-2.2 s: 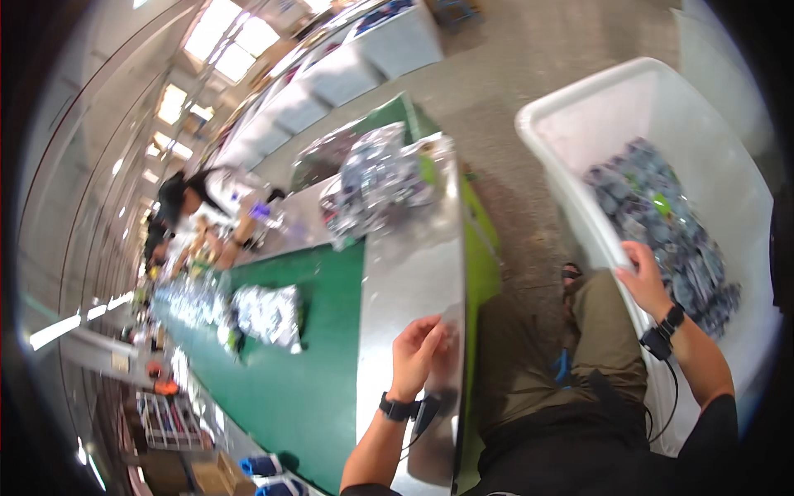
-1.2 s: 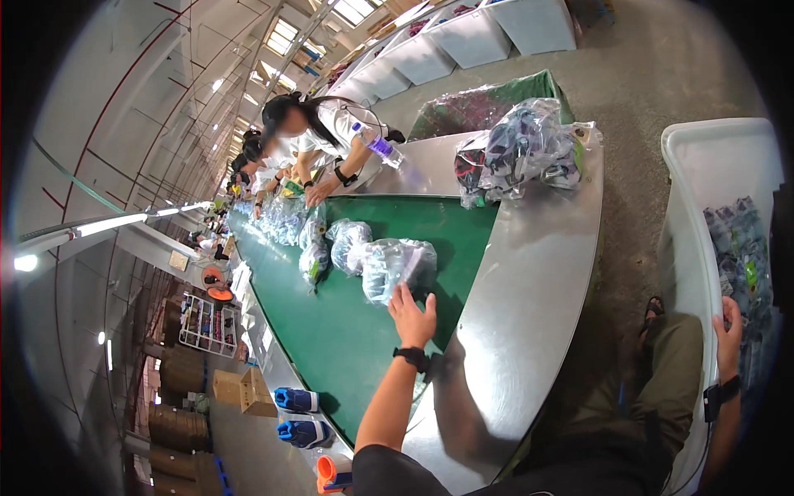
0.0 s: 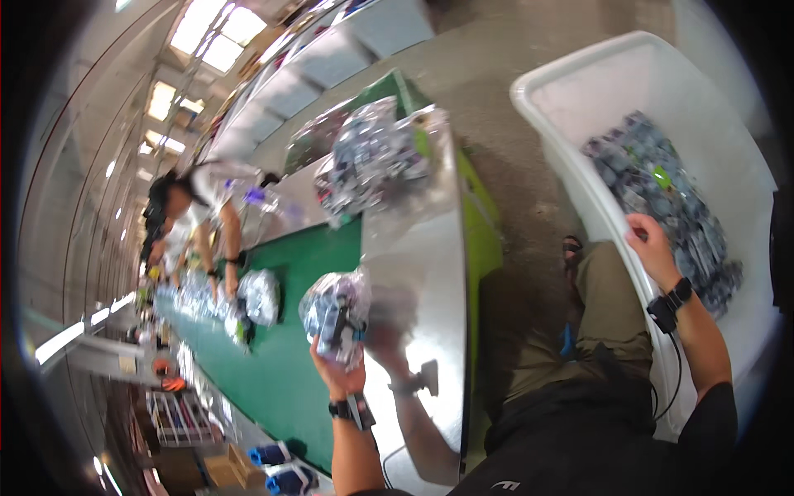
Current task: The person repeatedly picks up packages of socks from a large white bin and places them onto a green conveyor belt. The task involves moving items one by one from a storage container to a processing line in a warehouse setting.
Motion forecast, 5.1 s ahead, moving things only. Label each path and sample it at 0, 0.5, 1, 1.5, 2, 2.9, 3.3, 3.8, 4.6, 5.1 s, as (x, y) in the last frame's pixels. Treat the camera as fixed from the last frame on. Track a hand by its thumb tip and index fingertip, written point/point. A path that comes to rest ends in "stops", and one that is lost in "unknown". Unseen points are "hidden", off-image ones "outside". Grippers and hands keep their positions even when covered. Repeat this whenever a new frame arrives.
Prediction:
bagged pair of blue-purple shoes: (336, 316) (562, 381) (660, 187) (681, 161) stops
left hand: (311, 341)/(331, 323) (527, 372)/(536, 339) (470, 306)/(469, 293) (458, 307)/(456, 300) (455, 305)/(454, 297) (516, 280)/(521, 269) (516, 286)/(518, 284) (535, 301)/(529, 282) (525, 299)/(526, 291) (544, 308)/(546, 285)
right hand: (628, 237)/(628, 219) (583, 337)/(566, 328) (713, 185)/(699, 179) (669, 216)/(665, 218) (615, 265)/(623, 239) (607, 256)/(615, 231) (608, 257)/(616, 231) (608, 256)/(615, 233) (608, 256)/(616, 232) (630, 264)/(636, 241)

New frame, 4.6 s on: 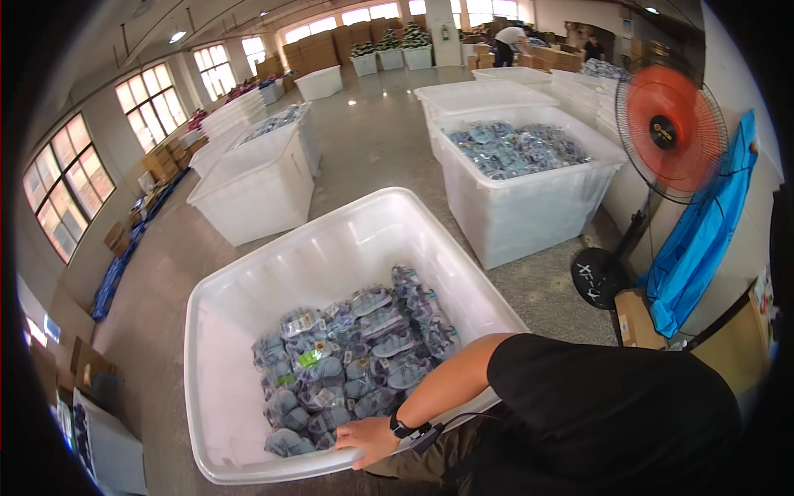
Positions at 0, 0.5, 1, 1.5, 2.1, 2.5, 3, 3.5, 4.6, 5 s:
bagged pair of blue-purple shoes: hidden hidden hidden hidden hidden hidden outside outside (337, 315) (337, 315)
right hand: (359, 466)/(340, 449) (368, 447)/(348, 434) (364, 444)/(345, 433) (365, 446)/(346, 434) (363, 449)/(345, 435) (364, 450)/(343, 435) outside (417, 483)/(407, 480) (358, 430)/(357, 428) (363, 451)/(341, 449)

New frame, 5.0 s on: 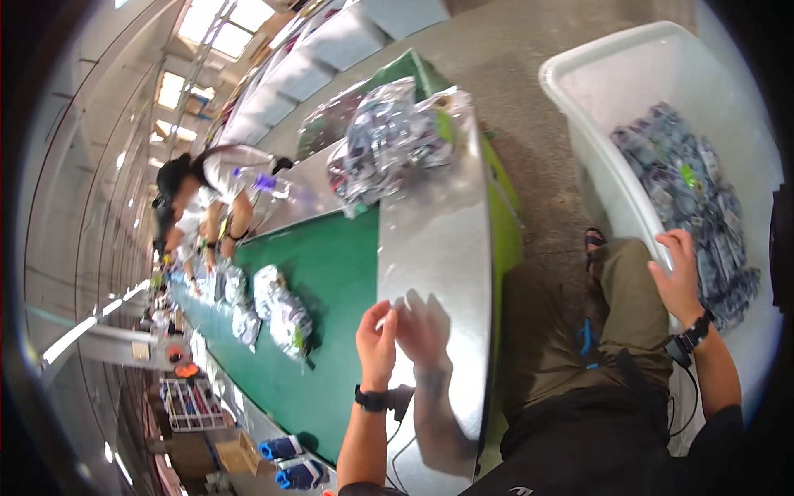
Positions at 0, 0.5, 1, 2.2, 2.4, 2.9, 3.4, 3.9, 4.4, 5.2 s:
bagged pair of blue-purple shoes: (290, 326) (295, 318) (311, 331) (525, 344) (594, 382) (691, 288) (710, 219) (710, 219) (710, 219) hidden
left hand: (390, 313)/(385, 303) (288, 330)/(282, 332) (302, 335)/(307, 347) (459, 351)/(475, 322) (541, 375)/(549, 335) (535, 346)/(540, 318) (468, 336)/(467, 323) (451, 325)/(449, 313) (460, 321)/(457, 310) (488, 314)/(487, 301)
right hand: (659, 265)/(662, 240) (661, 263)/(663, 244) (659, 263)/(662, 246) (637, 286)/(631, 274) (625, 321)/(602, 318) (726, 297)/(722, 271) (704, 254)/(701, 251) (637, 273)/(657, 232) (647, 275)/(664, 234) (672, 256)/(675, 220)

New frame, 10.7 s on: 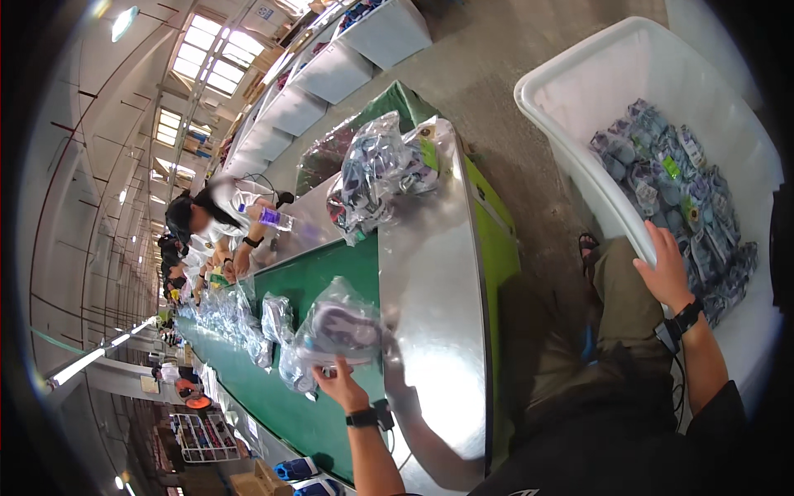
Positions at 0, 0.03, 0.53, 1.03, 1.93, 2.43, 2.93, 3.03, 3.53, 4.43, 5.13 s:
bagged pair of blue-purple shoes: (340, 326) (344, 325) (403, 323) (543, 323) (695, 245) (670, 225) stops
bagged pair of blue-purple shoes: (296, 368) (296, 368) (296, 368) (296, 368) (296, 368) (296, 368) (296, 368) (296, 368) (334, 366) (392, 344) (507, 340)
left hand: (339, 353)/(333, 349) (349, 359)/(335, 352) (387, 344)/(364, 331) (496, 340)/(488, 289) (563, 352)/(561, 325) (501, 358)/(499, 337) (351, 363)/(326, 354) (321, 371)/(299, 368) (311, 375)/(306, 378) (370, 376)/(353, 361) (460, 358)/(465, 323)
right hand: (643, 263)/(651, 221) (643, 263)/(651, 222) (644, 260)/(651, 219) (641, 268)/(638, 239) (736, 249)/(723, 238) (694, 262)/(689, 264) (662, 250)/(660, 235) (663, 249)/(661, 236) (664, 250)/(663, 238) (659, 252)/(657, 238) (647, 280)/(645, 263)

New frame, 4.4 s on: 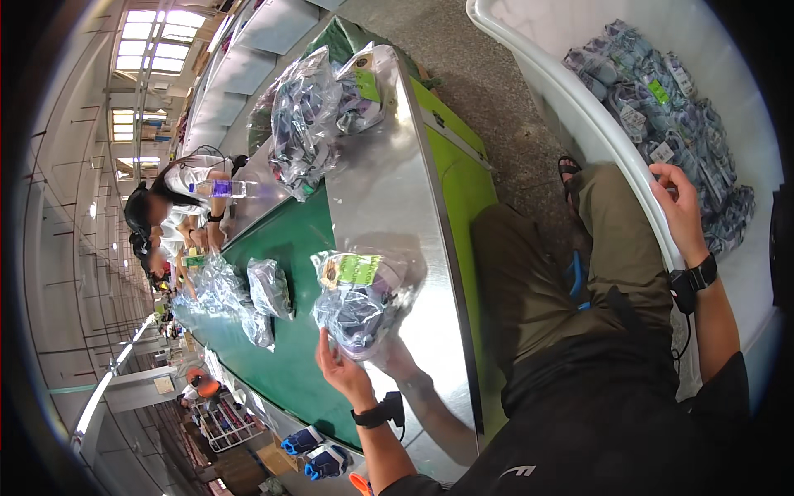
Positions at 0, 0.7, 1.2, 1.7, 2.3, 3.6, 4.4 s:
bagged pair of blue-purple shoes: (361, 301) (490, 293) (694, 277) (663, 158) (668, 172) hidden hidden
bagged pair of blue-purple shoes: (269, 288) (269, 288) (269, 288) (269, 288) (269, 288) (304, 283) (376, 296)
left hand: (344, 341)/(324, 327) (426, 323)/(432, 275) (555, 304)/(556, 266) (474, 295)/(473, 271) (399, 288)/(396, 271) (333, 305)/(324, 302) (327, 333)/(345, 303)
right hand: (655, 186)/(652, 170) (645, 222)/(642, 200) (716, 247)/(704, 226) (690, 179)/(697, 176) (665, 251)/(662, 219) (678, 230)/(676, 208) (668, 242)/(663, 211)

